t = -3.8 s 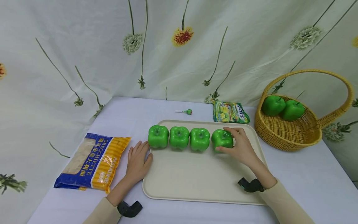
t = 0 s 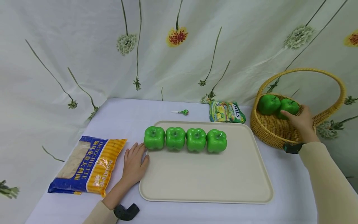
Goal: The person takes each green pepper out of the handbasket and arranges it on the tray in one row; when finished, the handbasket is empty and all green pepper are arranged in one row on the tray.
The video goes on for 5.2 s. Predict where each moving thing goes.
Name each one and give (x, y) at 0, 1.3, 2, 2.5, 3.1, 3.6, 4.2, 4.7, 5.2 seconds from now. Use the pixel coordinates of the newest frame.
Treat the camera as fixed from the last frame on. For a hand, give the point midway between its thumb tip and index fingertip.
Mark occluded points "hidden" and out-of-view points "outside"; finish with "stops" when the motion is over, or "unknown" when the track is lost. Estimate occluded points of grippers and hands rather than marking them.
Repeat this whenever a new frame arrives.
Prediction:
green bell pepper: (289, 108) (288, 110) (288, 110) (287, 111) (291, 112) (289, 117) (256, 130) (244, 136) (240, 140)
right hand: (287, 107) (283, 111) (283, 112) (285, 112) (289, 113) (288, 119) (257, 133) (244, 138) (238, 139)

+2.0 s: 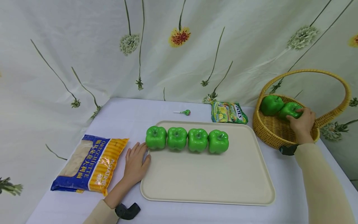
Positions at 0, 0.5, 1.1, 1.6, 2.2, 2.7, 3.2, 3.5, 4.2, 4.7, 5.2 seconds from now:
green bell pepper: (291, 111) (290, 112) (295, 113) (292, 118) (259, 131) (246, 137) (242, 141) (239, 142) stops
right hand: (286, 113) (288, 113) (292, 114) (291, 120) (260, 134) (246, 139) (240, 140) (237, 139) (236, 139) (236, 139) (257, 134)

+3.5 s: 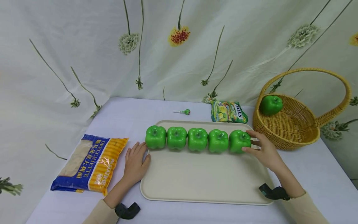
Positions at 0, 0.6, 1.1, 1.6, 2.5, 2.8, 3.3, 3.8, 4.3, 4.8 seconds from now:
right hand: (237, 139) (236, 139) (236, 139) (258, 133) (293, 88) (281, 93) (271, 100) (271, 102) stops

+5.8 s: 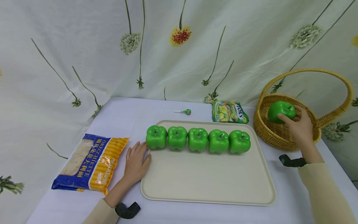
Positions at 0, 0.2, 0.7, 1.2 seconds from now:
green bell pepper: (281, 112) (291, 114) (291, 123) (266, 138)
right hand: (281, 109) (290, 111) (291, 122) (265, 136)

